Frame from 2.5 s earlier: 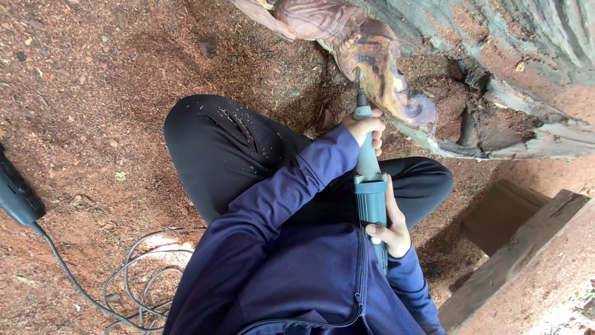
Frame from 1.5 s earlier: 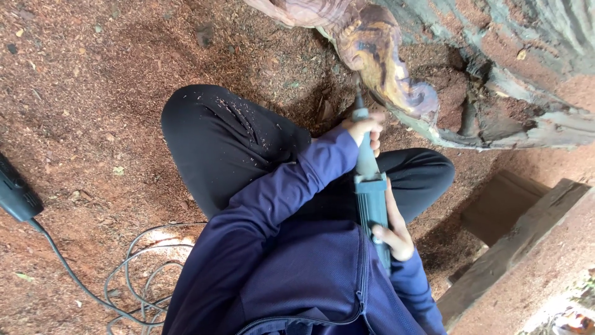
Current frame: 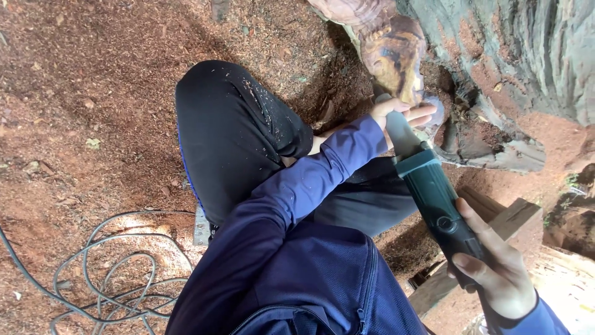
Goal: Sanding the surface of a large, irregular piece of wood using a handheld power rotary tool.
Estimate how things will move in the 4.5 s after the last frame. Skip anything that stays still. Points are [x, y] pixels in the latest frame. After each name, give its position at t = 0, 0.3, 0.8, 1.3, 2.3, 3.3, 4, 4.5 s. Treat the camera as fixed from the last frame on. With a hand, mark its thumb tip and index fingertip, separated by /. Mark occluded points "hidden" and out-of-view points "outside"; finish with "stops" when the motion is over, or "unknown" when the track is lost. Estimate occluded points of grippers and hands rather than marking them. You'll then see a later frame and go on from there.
teal and grey rotary grinder: [418, 169] [420, 171] [423, 174] [422, 174] [402, 174] [411, 181] [417, 187] [419, 187]
left hand: [402, 108]/[408, 109] [404, 112]/[418, 106] [404, 112]/[413, 115] [405, 112]/[425, 111] [394, 115]/[393, 121] [401, 122]/[411, 126] [406, 125]/[419, 128] [408, 126]/[421, 128]
right hand: [459, 264]/[463, 203] [456, 269]/[459, 210] [462, 274]/[463, 219] [464, 277]/[463, 221] [418, 269]/[425, 222] [435, 276]/[441, 227] [447, 286]/[451, 235] [450, 285]/[454, 237]

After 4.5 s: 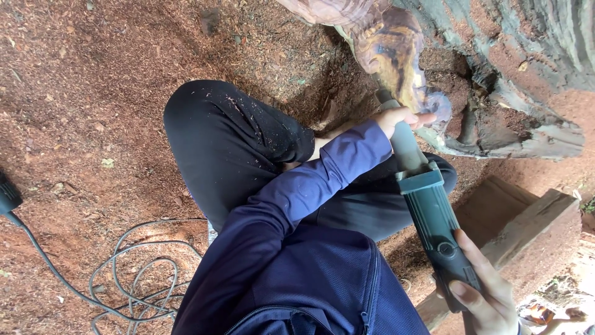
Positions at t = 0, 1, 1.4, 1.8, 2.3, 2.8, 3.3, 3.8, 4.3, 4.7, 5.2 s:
teal and grey rotary grinder: [422, 184] [417, 182] [402, 176] [410, 184] [407, 182] [442, 179] [453, 166] [450, 171] [432, 180] [427, 184] [424, 184]
left hand: [410, 118]/[425, 119] [408, 118]/[432, 113] [394, 113]/[421, 114] [403, 121]/[422, 119] [400, 117]/[406, 118] [419, 111]/[429, 101] [428, 93]/[417, 94] [424, 106]/[423, 101] [415, 113]/[417, 114] [411, 116]/[427, 115] [404, 118]/[431, 114]
right hand: [454, 289]/[459, 237] [440, 284]/[448, 233] [417, 273]/[426, 226] [429, 284]/[441, 236] [425, 281]/[436, 235] [494, 293]/[504, 235] [514, 270]/[514, 200] [500, 291]/[505, 224] [466, 292]/[476, 234] [454, 292]/[461, 237] [450, 294]/[457, 234]

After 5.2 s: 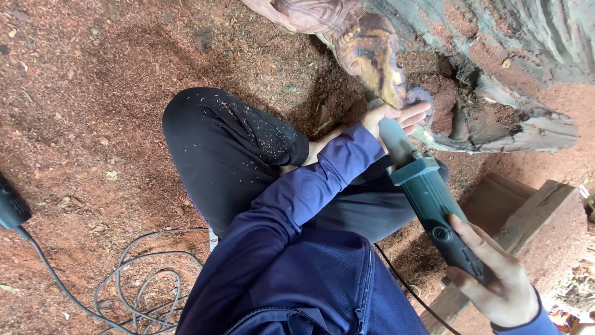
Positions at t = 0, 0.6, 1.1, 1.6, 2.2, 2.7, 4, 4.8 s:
teal and grey rotary grinder: [417, 174] [417, 173] [418, 172] [421, 168] [421, 172] [403, 173] [398, 186] [405, 189]
left hand: [393, 112]/[420, 106] [394, 111]/[405, 112] [397, 110]/[398, 112] [400, 105]/[402, 101] [400, 108]/[397, 110] [386, 113]/[411, 112] [386, 130]/[406, 118] [389, 134]/[409, 117]
right hand: [451, 280]/[451, 218] [456, 279]/[456, 221] [458, 279]/[462, 222] [454, 274]/[467, 215] [444, 275]/[455, 220] [419, 272]/[432, 218] [411, 280]/[423, 233] [420, 278]/[434, 236]

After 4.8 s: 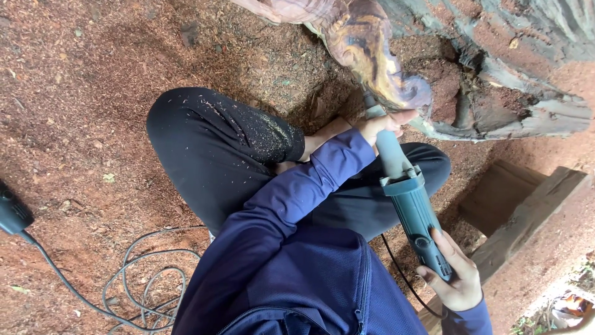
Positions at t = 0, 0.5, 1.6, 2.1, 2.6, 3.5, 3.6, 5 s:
teal and grey rotary grinder: [403, 184] [406, 186] [351, 177] [351, 178] [352, 177] [311, 142] [310, 142] [311, 130]
left hand: [386, 128]/[407, 110] [394, 130]/[409, 113] [370, 129]/[380, 125] [368, 128]/[376, 125] [370, 125]/[378, 120] [318, 87]/[329, 80] [317, 86]/[327, 78] [305, 57]/[309, 37]
right hand: [419, 275]/[432, 232] [425, 274]/[438, 232] [425, 320]/[422, 324] outside [412, 252]/[411, 236] [307, 216]/[307, 176] [307, 216]/[307, 176] [335, 215]/[346, 155]

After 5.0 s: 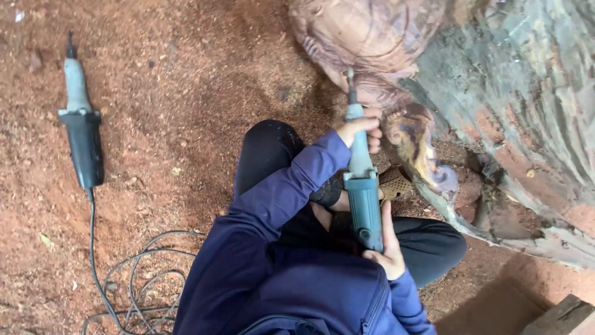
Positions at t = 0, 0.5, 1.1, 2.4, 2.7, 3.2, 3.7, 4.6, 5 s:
teal and grey rotary grinder: [361, 177] [347, 158] [350, 158] [348, 160] [349, 160] [349, 160] [351, 158] [347, 163] [349, 169]
left hand: [374, 124]/[378, 114] [352, 94]/[348, 104] [357, 97]/[352, 98] [357, 108]/[366, 96] [355, 109]/[366, 96] [356, 111]/[367, 96] [358, 110]/[367, 94] [350, 115]/[364, 104] [354, 119]/[348, 128]
right hand: [361, 255]/[383, 206] [356, 235]/[371, 181] [351, 232]/[376, 179] [346, 219]/[366, 183] [347, 219]/[367, 182] [347, 218]/[368, 182] [350, 216]/[370, 180] [350, 221]/[368, 185] [344, 228]/[364, 188]

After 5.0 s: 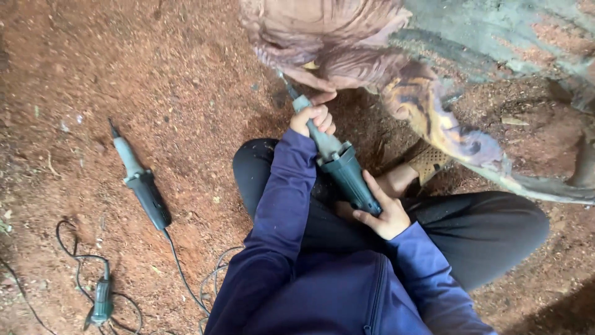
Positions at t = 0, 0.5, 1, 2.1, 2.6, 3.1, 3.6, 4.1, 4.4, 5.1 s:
teal and grey rotary grinder: [337, 158] [341, 155] [339, 151] [337, 144] stops
left hand: [322, 107]/[318, 118] [321, 109]/[333, 94] [323, 102]/[334, 86] [324, 97]/[335, 82] [324, 96]/[332, 81] [326, 94]/[333, 81] [328, 92]/[334, 80] [331, 91]/[336, 77] [329, 90]/[336, 77] [323, 92]/[333, 75]
right hand: [352, 218]/[362, 171] [357, 212]/[366, 165] [354, 207]/[366, 162] [350, 200]/[363, 158] [351, 199]/[363, 157] [352, 196]/[364, 155] [351, 196]/[364, 155] stops

